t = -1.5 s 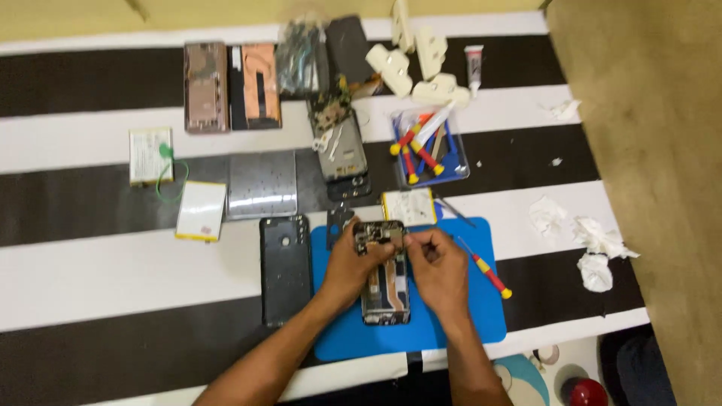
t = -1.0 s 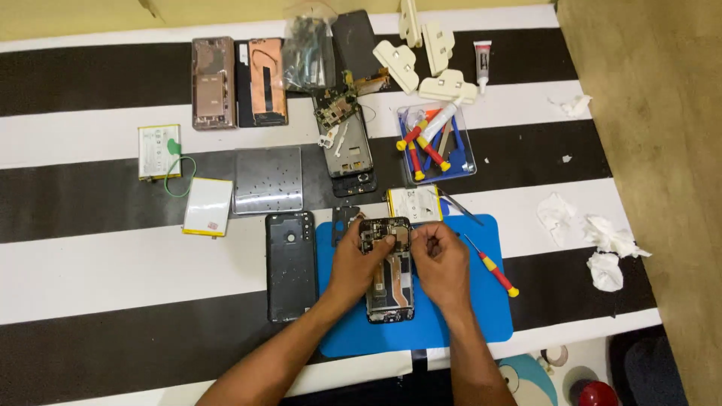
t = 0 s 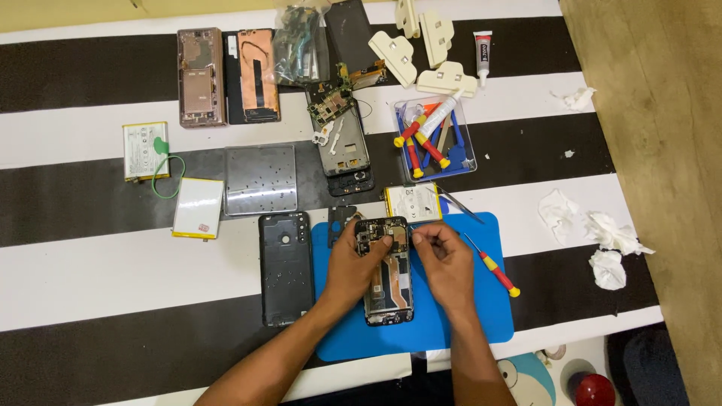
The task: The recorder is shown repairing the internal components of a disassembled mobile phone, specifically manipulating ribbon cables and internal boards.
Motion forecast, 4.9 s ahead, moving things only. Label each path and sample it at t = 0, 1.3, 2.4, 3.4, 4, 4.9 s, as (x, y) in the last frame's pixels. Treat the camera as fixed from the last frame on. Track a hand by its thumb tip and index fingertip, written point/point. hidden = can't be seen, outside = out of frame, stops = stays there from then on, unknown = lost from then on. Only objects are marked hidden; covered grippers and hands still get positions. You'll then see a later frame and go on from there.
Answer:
thin black precision screwdriver: hidden hidden (439, 248) (444, 250) (428, 252) (415, 250)
metal tweezers: (463, 208) (463, 208) (456, 202) (444, 226) (456, 226) (456, 226)
right hand: (416, 236)/(411, 233) (421, 236)/(414, 240) (454, 226)/(452, 222) (442, 249)/(440, 249) (426, 249)/(424, 248) (411, 246)/(408, 239)

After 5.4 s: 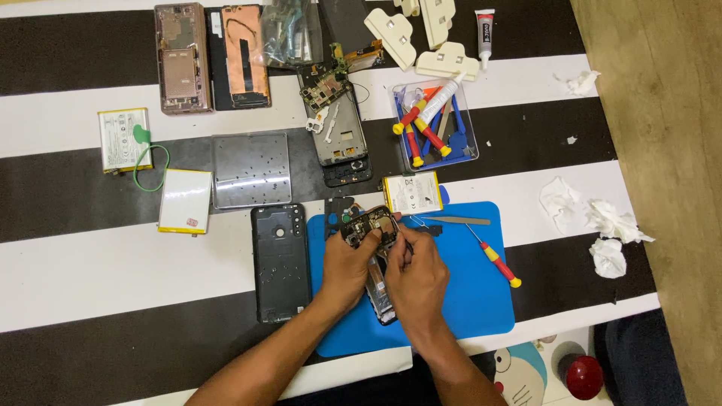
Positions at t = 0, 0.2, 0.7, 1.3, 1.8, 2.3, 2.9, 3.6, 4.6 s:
thin black precision screwdriver: (407, 245) (405, 247) (407, 246) (415, 254) (411, 253) (409, 250) (405, 249) (404, 249) (445, 246)
left hand: (381, 233)/(381, 235) (386, 230)/(385, 234) (383, 235)/(383, 232) (383, 238)/(386, 212) (381, 239)/(387, 220) (388, 230)/(388, 230) (383, 230)/(384, 233) (383, 234)/(381, 236) (386, 236)/(383, 217)
right hand: (400, 236)/(400, 234) (400, 235)/(399, 234) (402, 236)/(400, 233) (408, 253)/(414, 245) (403, 244)/(410, 237) (404, 241)/(402, 239) (401, 237)/(398, 239) (399, 237)/(398, 236) (440, 243)/(436, 243)

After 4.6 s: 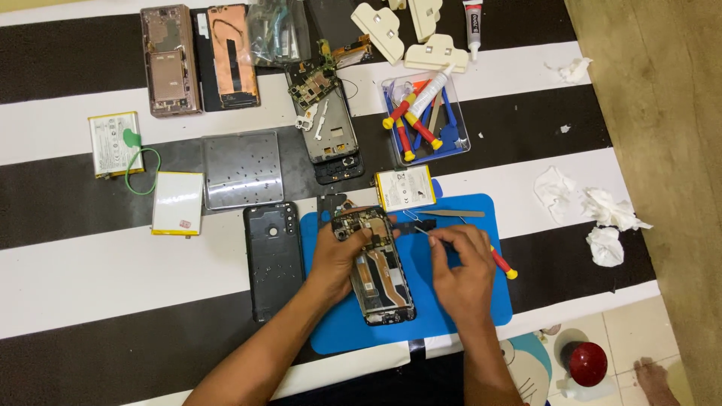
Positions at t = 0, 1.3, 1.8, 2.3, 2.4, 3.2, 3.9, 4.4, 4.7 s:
thin black precision screwdriver: (440, 240) hidden hidden hidden hidden hidden (422, 256) stops
small wire SIM ejector pin: (411, 215) (395, 229) (395, 230) (395, 227) (395, 226) (395, 229) (423, 219) (407, 218) (407, 218)
right hand: (435, 238)/(430, 237) (401, 232)/(410, 222) (406, 233)/(409, 228) (406, 232)/(408, 229) (405, 233)/(406, 230) (404, 232)/(405, 227) (424, 224)/(422, 215) (408, 236)/(407, 227) (411, 265)/(416, 252)

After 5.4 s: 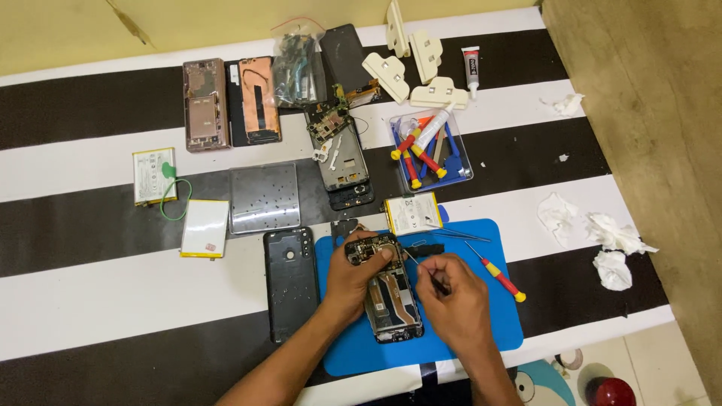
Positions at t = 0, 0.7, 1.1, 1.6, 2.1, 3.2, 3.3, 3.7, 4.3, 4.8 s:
thin black precision screwdriver: (432, 279) (422, 269) (418, 272) (408, 276) (408, 279) (418, 266) (417, 266) (422, 265) (430, 248) (434, 239)
right hand: (420, 277)/(423, 269) (413, 267)/(420, 258) (412, 268)/(415, 260) (398, 269)/(399, 266) (395, 273)/(402, 264) (406, 258)/(407, 255) (404, 260)/(405, 257) (408, 258)/(409, 253) (419, 244)/(417, 238) (425, 239)/(423, 232)

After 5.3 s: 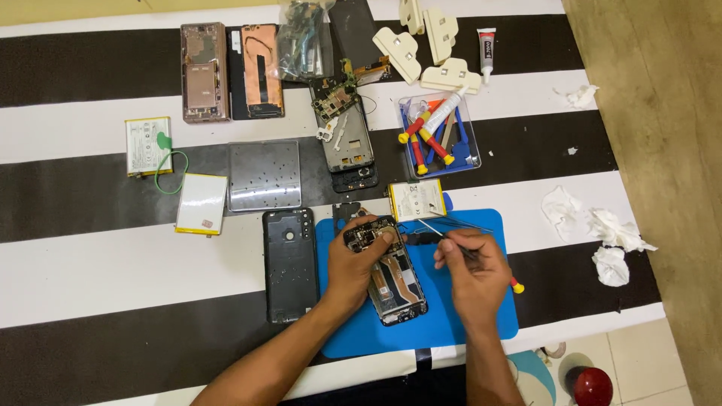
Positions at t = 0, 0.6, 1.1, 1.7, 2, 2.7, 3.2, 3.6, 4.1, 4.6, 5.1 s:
thin black precision screwdriver: (453, 244) (422, 262) hidden hidden hidden hidden hidden (415, 269) (457, 237) (435, 246) (424, 247)
small wire SIM ejector pin: hidden hidden (409, 240) (409, 237) (420, 240) (410, 238) (418, 233) (425, 229) stops
left hand: (401, 235)/(388, 219) (398, 245)/(387, 230) (399, 247)/(387, 229) (397, 244)/(385, 227) (395, 240)/(383, 224) (397, 233)/(387, 219) (396, 233)/(387, 222) (386, 238)/(378, 219) stops
right hand: (448, 240)/(451, 237) (421, 239)/(416, 238) (413, 244)/(410, 244) (418, 237)/(410, 239) (435, 241)/(433, 238) (420, 243)/(415, 240) (418, 254)/(414, 247) (423, 281)/(414, 269) (453, 248)/(461, 215) (426, 248)/(450, 242) (418, 250)/(437, 250)

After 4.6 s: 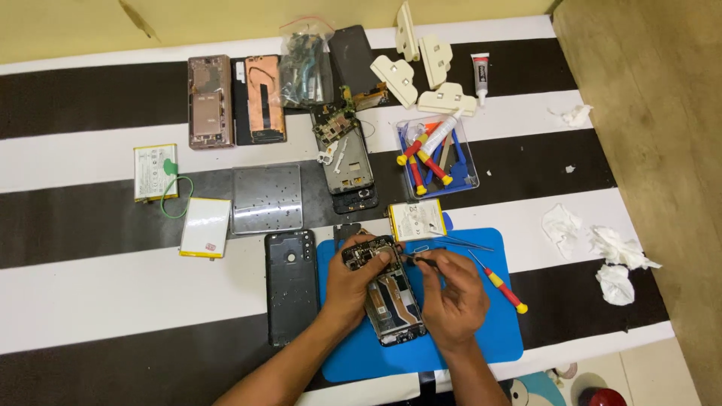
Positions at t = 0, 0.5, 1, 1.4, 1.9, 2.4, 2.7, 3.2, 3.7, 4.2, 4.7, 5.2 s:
opened phone chassis with copper ribbon cable: (387, 290) (384, 288) (385, 288) (386, 290) (386, 288) (386, 290) (385, 289) (385, 290) (384, 292) (384, 307) stops
thin black precision screwdriver: (430, 264) (419, 265) (418, 264) (434, 247) (426, 256) (437, 244) (425, 264) (433, 272) (429, 279) (432, 262) (431, 271) (430, 269)
right hand: (422, 266)/(443, 260) (414, 269)/(431, 268) (415, 267)/(429, 270) (432, 249)/(447, 243) (420, 258)/(438, 255) (431, 252)/(453, 245) (422, 269)/(439, 269) (429, 281)/(453, 283) (430, 281)/(422, 261) (415, 265)/(413, 258) stops

